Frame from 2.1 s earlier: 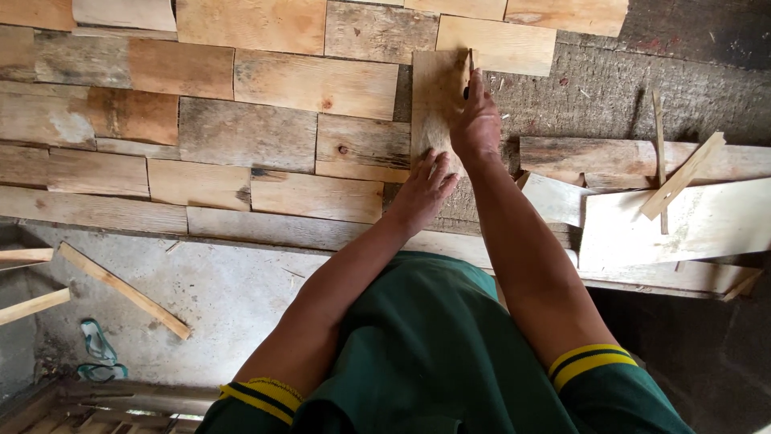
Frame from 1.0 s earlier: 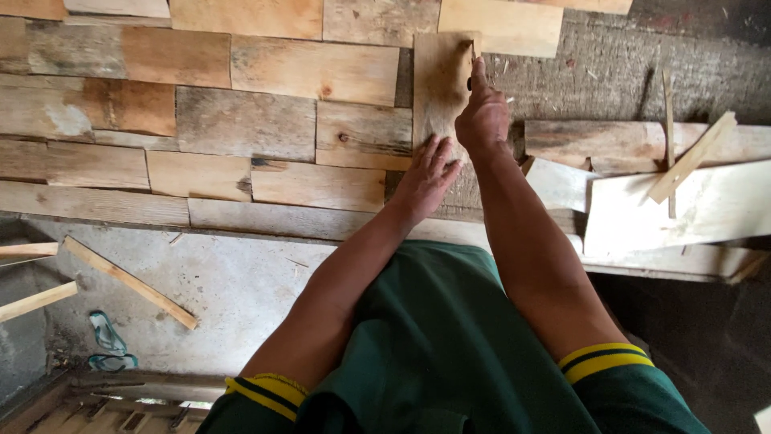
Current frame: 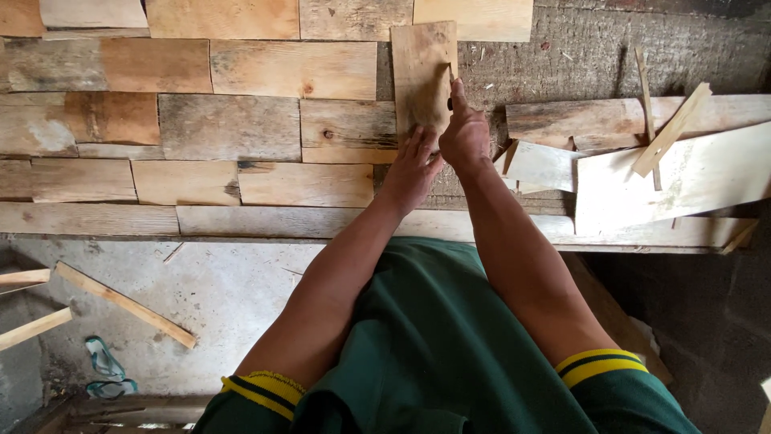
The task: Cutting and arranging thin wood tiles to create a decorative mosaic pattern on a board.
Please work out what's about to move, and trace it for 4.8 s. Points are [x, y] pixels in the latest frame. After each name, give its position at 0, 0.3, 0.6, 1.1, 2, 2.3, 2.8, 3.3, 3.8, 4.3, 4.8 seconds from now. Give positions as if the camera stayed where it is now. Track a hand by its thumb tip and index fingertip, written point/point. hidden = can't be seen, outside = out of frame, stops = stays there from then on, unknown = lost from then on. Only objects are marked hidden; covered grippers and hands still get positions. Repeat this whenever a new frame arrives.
red utility knife: [452, 89] [453, 97] [454, 104] [454, 124] [458, 145] [459, 151] [458, 165] [463, 182] [457, 77] [450, 60] [450, 56]
left hand: [424, 167]/[446, 149] [425, 170]/[447, 148] [427, 167]/[446, 149] [427, 160]/[450, 149] [412, 161]/[453, 146] [413, 163]/[453, 144] [420, 164]/[454, 140] [423, 167]/[449, 144] [437, 145]/[434, 126] [430, 156]/[430, 146] [430, 151]/[428, 138]
right hand: [463, 126]/[463, 84] [465, 133]/[462, 89] [460, 141]/[465, 96] [467, 157]/[464, 120] [466, 175]/[469, 139] [465, 179]/[469, 144] [464, 191]/[469, 156] [469, 206]/[472, 178] [461, 105]/[463, 73] [465, 88]/[461, 48] [464, 93]/[459, 45]

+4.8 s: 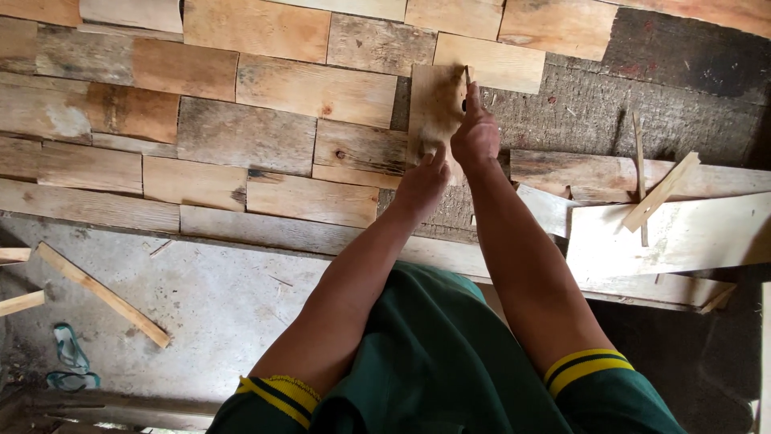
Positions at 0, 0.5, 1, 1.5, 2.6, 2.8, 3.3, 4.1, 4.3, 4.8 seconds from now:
red utility knife: [467, 93] [461, 92] [464, 101] [465, 118] [476, 216] [486, 232] [509, 212] [485, 223] stops
narrow tan wood strip: hidden hidden hidden hidden [477, 121] [477, 121] [477, 121] [461, 111] [484, 101] [641, 119]
left hand: [440, 178]/[439, 166] [439, 179]/[442, 166] [442, 180]/[445, 167] [443, 183]/[445, 169] [447, 169]/[454, 159] [444, 171]/[455, 164] [399, 157]/[402, 154] [403, 167]/[395, 156] [415, 169]/[411, 162] [454, 169]/[448, 161]
right hand: [478, 128]/[478, 84] [479, 124]/[475, 87] [476, 138]/[480, 101] [475, 143]/[479, 115] [474, 238]/[478, 204] [479, 248]/[482, 210] [510, 227]/[513, 190] [451, 145]/[474, 139] [466, 138]/[468, 149] [509, 155]/[505, 151]

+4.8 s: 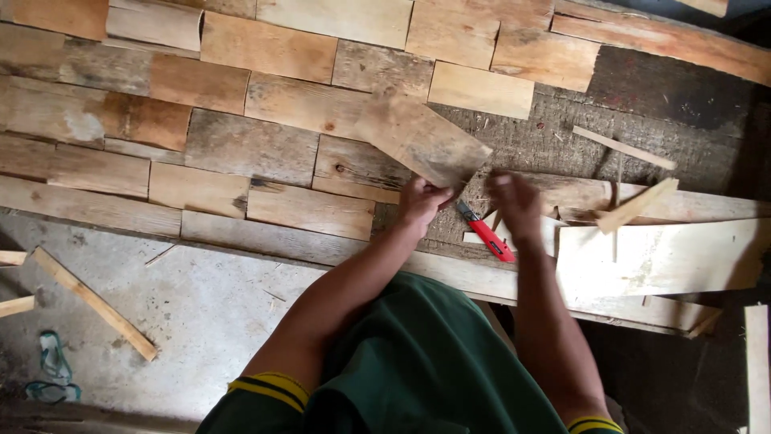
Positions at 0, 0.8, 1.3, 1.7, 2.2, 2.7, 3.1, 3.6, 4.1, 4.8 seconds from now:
gray-stained brown wood tile: [424, 140] [454, 145] [450, 140] [451, 139] [449, 140] [450, 141] [450, 140] [451, 142] stops
left hand: [452, 190]/[446, 182] [379, 174]/[384, 150] [382, 175]/[389, 150] [376, 174]/[391, 149] [380, 178]/[390, 151] [374, 178]/[393, 151] [375, 176]/[391, 152] [380, 159]/[388, 143] [396, 147]/[409, 117] [401, 143]/[408, 120]
right hand: [502, 179]/[499, 175] [503, 160]/[505, 155] [498, 159]/[501, 153] [498, 159]/[503, 154] [497, 160]/[504, 152] [497, 160]/[504, 152] [506, 157]/[508, 149] [497, 161]/[508, 151] [489, 165]/[505, 146] [514, 126]/[534, 101]

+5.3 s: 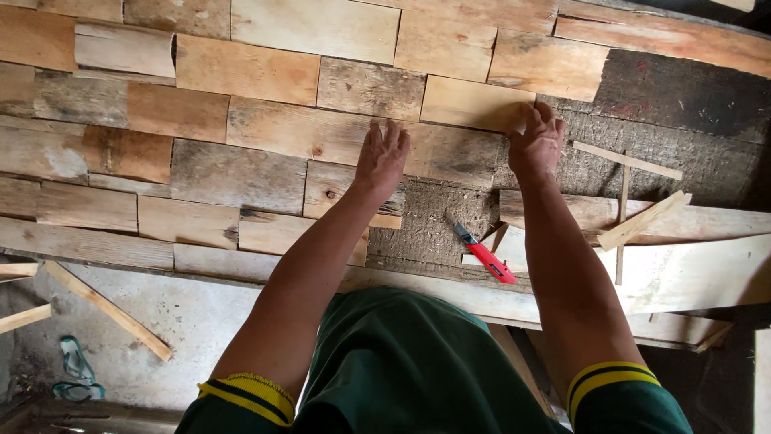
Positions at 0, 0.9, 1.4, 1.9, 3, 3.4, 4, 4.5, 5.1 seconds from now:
red utility knife: [485, 254] [485, 254] [485, 254] [485, 254] [485, 254] [485, 254] [485, 254] [468, 253] [492, 304]
left hand: [387, 157]/[402, 126] [404, 150]/[400, 145] [404, 147]/[401, 143] [402, 142]/[408, 138] [401, 146]/[421, 125] [399, 143]/[419, 125] [391, 133]/[418, 118] [411, 276]/[419, 260] [400, 318]/[417, 308]
right hand: [508, 137]/[519, 107] [526, 138]/[514, 105] [514, 129]/[510, 110] [507, 131]/[509, 113] [501, 133]/[515, 109] [500, 132]/[516, 111] [504, 231]/[508, 223] [465, 263]/[479, 245] [425, 327]/[430, 327]

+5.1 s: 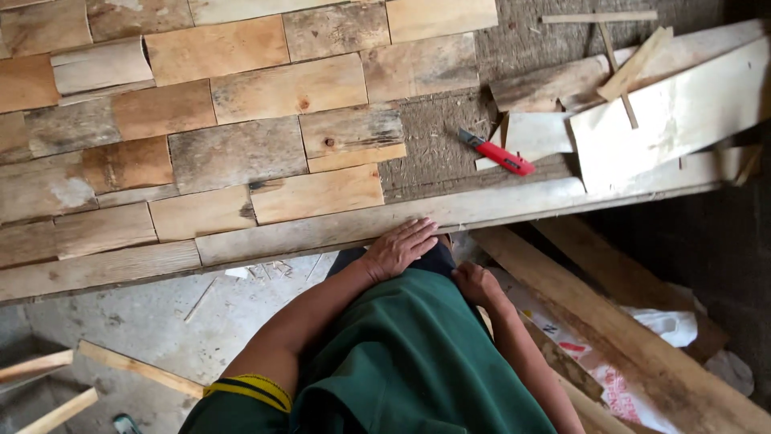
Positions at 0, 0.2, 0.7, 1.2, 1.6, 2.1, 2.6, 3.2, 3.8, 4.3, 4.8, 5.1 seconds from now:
narrow tan wood strip: [599, 17] [599, 17] [599, 17] [599, 17] [599, 17] [599, 17] [572, 100] [623, 45] stops
wider light wood slat: [635, 64] [635, 64] [635, 64] [635, 64] [625, 79] [631, 154] [602, 158] [637, 163] [680, 167] [693, 156] [684, 177] [665, 166]
very thin wood stick: [617, 74] [617, 74] [617, 74] [617, 74] [591, 86] [601, 145] [566, 156] [597, 172] [675, 141] [689, 131] [665, 163] [657, 150]
large whitish veneer sheet: [672, 116] [672, 116] [672, 116] [672, 116] [672, 116] [672, 116] [672, 116] [672, 116] [672, 116] [651, 131] [659, 144] [639, 120]
long weathered veneer plank: [620, 71] [620, 71] [620, 71] [620, 71] [620, 71] [620, 71] [620, 71] [620, 71] [628, 91] [641, 75] [647, 63] [656, 56]
left hand: [422, 255]/[434, 239] [413, 261]/[427, 246] [411, 269]/[416, 251] [424, 265]/[413, 255] [428, 262]/[414, 252] [466, 226]/[450, 216] [562, 137]/[530, 138] [504, 119]/[511, 117] [486, 132]/[497, 86] [497, 139]/[499, 99] [510, 151]/[513, 118] [503, 136]/[497, 141]
right hand: [454, 271]/[459, 272] [453, 276]/[456, 273] [481, 231]/[483, 228] [615, 145]/[638, 143] [588, 118]/[624, 115] [593, 187]/[594, 183] [579, 199]/[577, 197] [578, 188]/[587, 185] [627, 183]/[632, 175] [647, 166]/[650, 165] [641, 186]/[643, 176] [627, 171]/[623, 159]

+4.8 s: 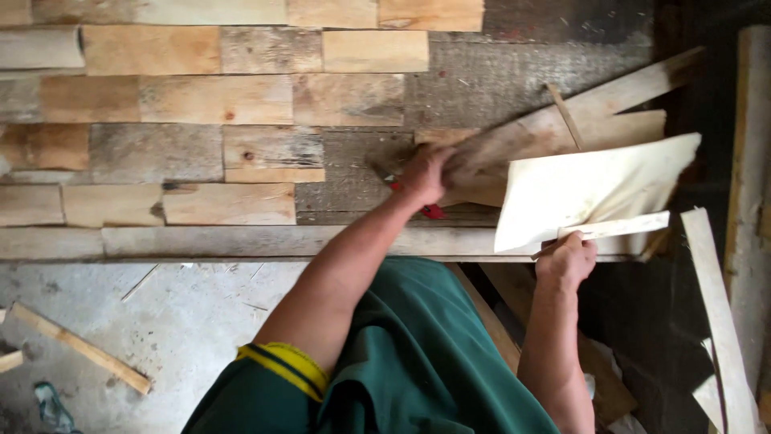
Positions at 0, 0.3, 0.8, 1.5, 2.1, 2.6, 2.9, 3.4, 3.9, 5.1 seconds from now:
wider light wood slat: [612, 227] [588, 214] [581, 204] [577, 119] [564, 86] [527, 109] [546, 93] [564, 72] [662, 92] hidden
very thin wood stick: [596, 211] [583, 198] [572, 184] [582, 99] [556, 73] [521, 100] [560, 88] [620, 69] [674, 98] hidden
large whitish veneer sheet: [593, 193] [568, 167] [507, 140] [541, 131] [557, 120] [544, 163] [544, 171] [544, 156] [554, 134] [573, 158]
long weathered veneer plank: [566, 115] [564, 110] [597, 102] stops
left hand: [448, 180]/[453, 150] [441, 165]/[439, 169] [419, 137]/[423, 128] [455, 137]/[450, 109] [467, 118]/[466, 101] [442, 192]/[440, 167] [444, 196]/[440, 184] [447, 176]/[442, 156] [443, 135]/[449, 131] [448, 213]/[454, 199]
right hand: [574, 231]/[578, 222] [557, 214]/[555, 202] [535, 203]/[542, 201] [558, 143]/[567, 132] [536, 148]/[550, 121] [515, 170]/[535, 165] [549, 140]/[561, 130] [591, 120]/[590, 118] [642, 140]/[634, 137] [568, 201]/[592, 190]

